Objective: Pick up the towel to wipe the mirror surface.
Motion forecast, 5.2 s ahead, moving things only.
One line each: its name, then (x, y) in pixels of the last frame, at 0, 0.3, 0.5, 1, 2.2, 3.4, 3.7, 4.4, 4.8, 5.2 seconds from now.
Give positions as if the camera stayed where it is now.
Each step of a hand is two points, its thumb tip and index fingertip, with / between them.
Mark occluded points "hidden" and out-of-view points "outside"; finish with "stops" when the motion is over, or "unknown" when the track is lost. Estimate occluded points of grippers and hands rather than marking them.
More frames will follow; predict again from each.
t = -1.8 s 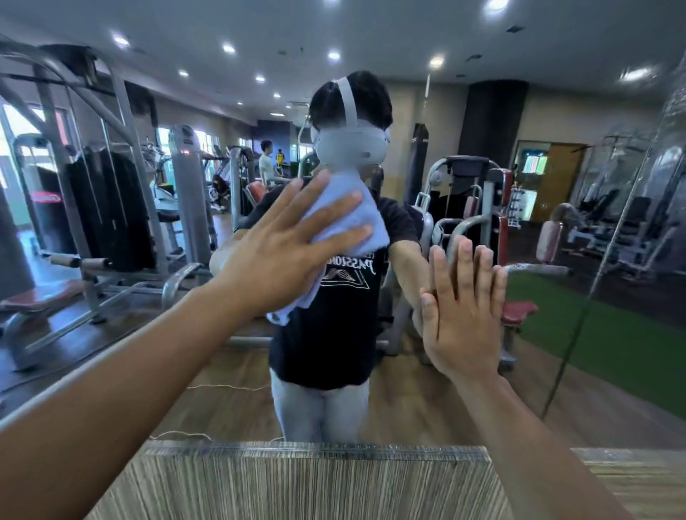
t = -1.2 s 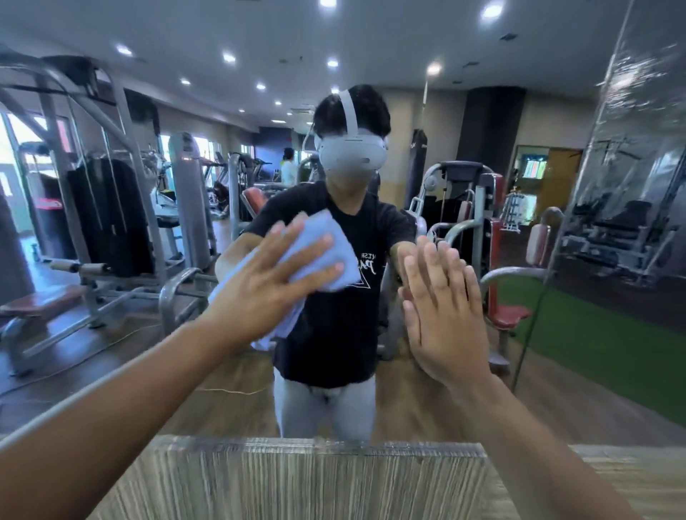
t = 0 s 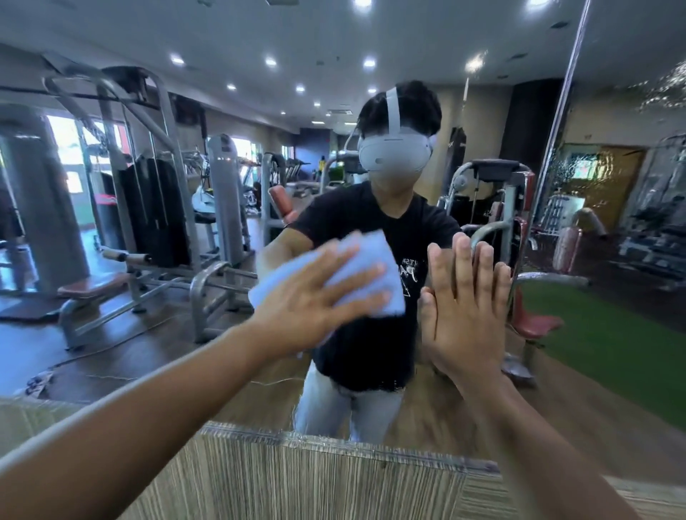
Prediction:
light blue towel: (332, 281) (302, 309) (318, 218) (284, 307) (316, 343) (403, 205) (407, 329) (430, 315) (463, 191) (426, 336)
left hand: (349, 296)/(380, 281) (313, 321)/(344, 311) (311, 224)/(354, 193) (291, 316)/(326, 311) (337, 357)/(366, 352) (389, 214)/(462, 194) (432, 343)/(456, 342) (457, 330)/(487, 325) (455, 197)/(522, 183) (459, 353)/(473, 352)
right hand: (432, 287)/(445, 245) (432, 288)/(446, 245) (432, 288)/(445, 246) (433, 289)/(446, 246) (440, 294)/(447, 247) (541, 291)/(557, 245) stops

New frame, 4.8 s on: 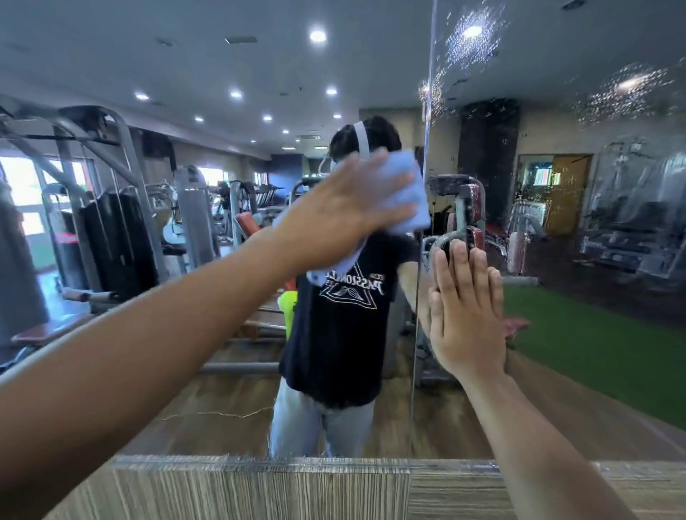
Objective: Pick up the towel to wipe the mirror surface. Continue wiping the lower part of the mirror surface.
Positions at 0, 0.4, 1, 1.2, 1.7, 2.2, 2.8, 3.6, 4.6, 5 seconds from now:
light blue towel: (359, 209) (349, 344) (361, 260) (335, 348) (339, 305) (343, 362) (352, 446) (279, 393) (265, 438) (234, 442)
left hand: (354, 215)/(406, 199) (376, 356)/(394, 354) (375, 265)/(408, 260) (358, 363)/(379, 365) (355, 307)/(388, 299) (369, 375)/(390, 367) (374, 464)/(401, 459) (276, 395)/(248, 365) (253, 439)/(215, 449) (211, 432)/(179, 446)
right hand: (442, 293)/(448, 251) (442, 292)/(450, 251) (443, 294)/(449, 251) (445, 297)/(449, 252) (444, 361)/(452, 316) (427, 377)/(437, 334) (428, 378)/(438, 337) (400, 379)/(389, 342) (378, 377)/(368, 340) (379, 374)/(370, 340)

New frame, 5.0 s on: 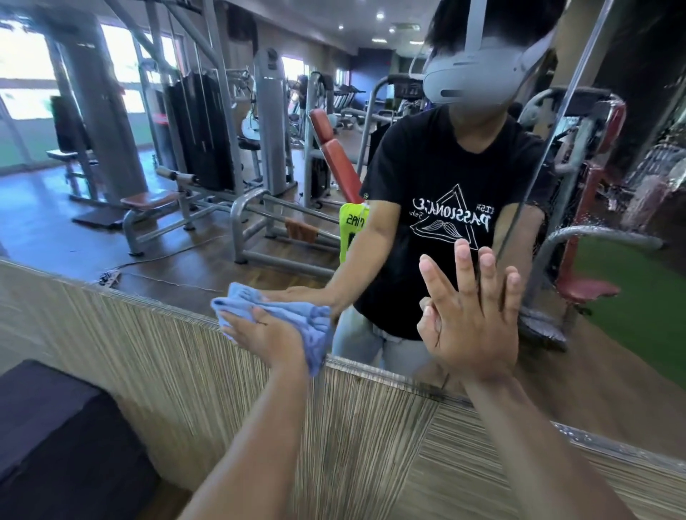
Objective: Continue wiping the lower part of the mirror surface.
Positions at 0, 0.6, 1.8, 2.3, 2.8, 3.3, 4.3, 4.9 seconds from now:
light blue towel: (273, 324) (350, 344) (279, 326) (249, 319) (215, 310) (201, 307) (182, 266) (168, 264)
left hand: (253, 309)/(225, 313) (336, 332)/(299, 329) (258, 311)/(228, 307) (228, 304)/(201, 302) (192, 294)/(168, 291) (178, 294)/(155, 290) (172, 262)/(143, 249) (149, 254)/(117, 242)
right hand: (435, 297)/(435, 257) (436, 298)/(434, 256) (435, 297)/(433, 256) (430, 299)/(435, 253) (328, 269)/(311, 226) (271, 253)/(248, 214) stops

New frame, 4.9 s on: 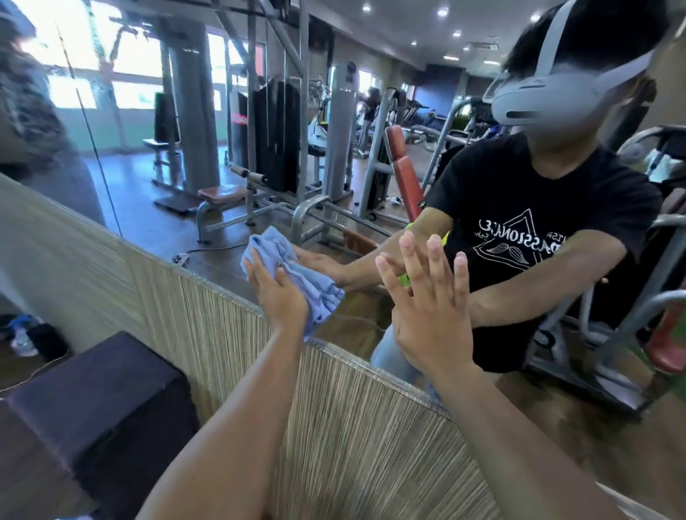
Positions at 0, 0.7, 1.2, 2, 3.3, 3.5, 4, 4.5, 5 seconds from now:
light blue towel: (289, 279) (222, 261) (200, 265) (205, 221) (452, 128) (508, 105) (646, 49) outside outside
left hand: (276, 268)/(249, 252) (202, 248)/(183, 239) (186, 255)/(175, 243) (189, 206)/(173, 192) (486, 132)/(515, 79) (542, 114)/(582, 60) (672, 73)/outside outside unknown
right hand: (408, 291)/(390, 249) (311, 253)/(292, 223) (300, 262)/(282, 228) (298, 260)/(282, 227) (588, 210)/(638, 140) (613, 206)/(664, 136) outside outside unknown

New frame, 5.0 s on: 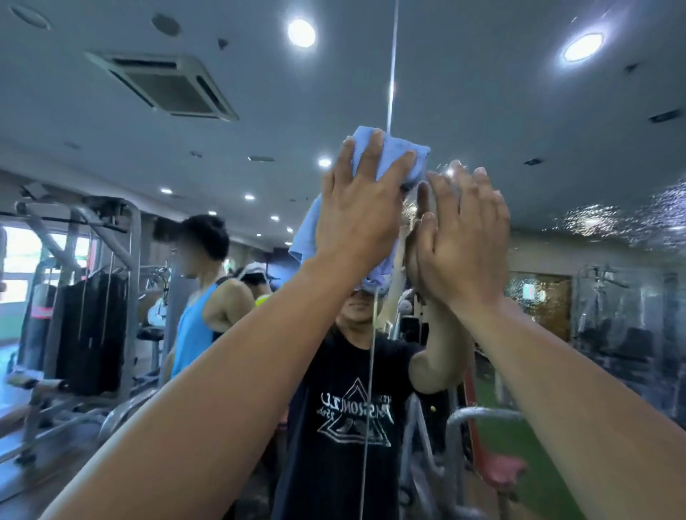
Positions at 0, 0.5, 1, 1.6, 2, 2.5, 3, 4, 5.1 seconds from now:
light blue towel: (362, 201) (409, 120) (348, 106) (421, 141) (443, 210) (482, 199) (487, 112) (417, 156) (469, 130)
left hand: (387, 184)/(405, 143) (442, 86)/(439, 65) (372, 86)/(356, 63) (438, 138)/(442, 110) (453, 231)/(475, 205) (505, 205)/(515, 178) (519, 108)/(524, 77) (444, 144)/(450, 108) (505, 111)/(512, 78)
right hand: (437, 217)/(441, 176) (559, 149)/(559, 107) (574, 154)/(573, 113) (581, 159)/(572, 113) (579, 159)/(573, 113) (605, 170)/(588, 127) (619, 186)/(621, 142) (620, 188)/(624, 147) (624, 188)/(624, 148)

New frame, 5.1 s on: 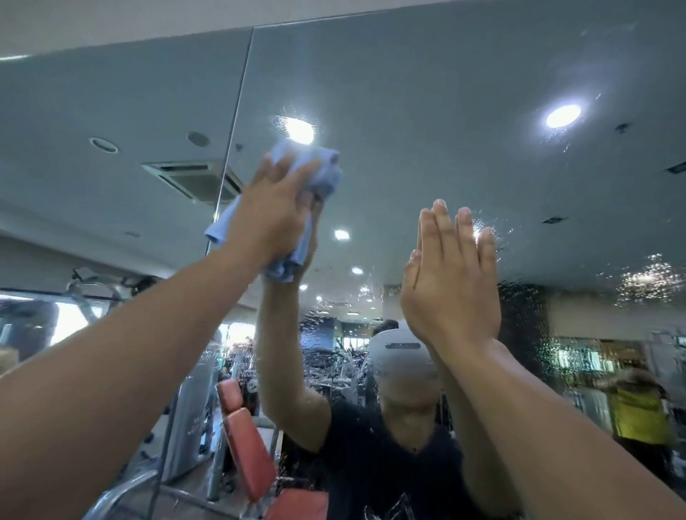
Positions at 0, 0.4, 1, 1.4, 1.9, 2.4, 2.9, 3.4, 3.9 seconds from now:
light blue towel: (281, 209) (246, 262) (287, 272) (307, 292) (274, 262) (254, 189) (268, 185) (265, 199) (266, 258)
left hand: (305, 191)/(318, 163) (263, 262)/(285, 236) (306, 285)/(330, 259) (338, 308)/(361, 282) (300, 263)/(315, 234) (279, 171)/(281, 142) (288, 166)/(290, 135) (289, 183)/(291, 152) (290, 257)/(308, 225)

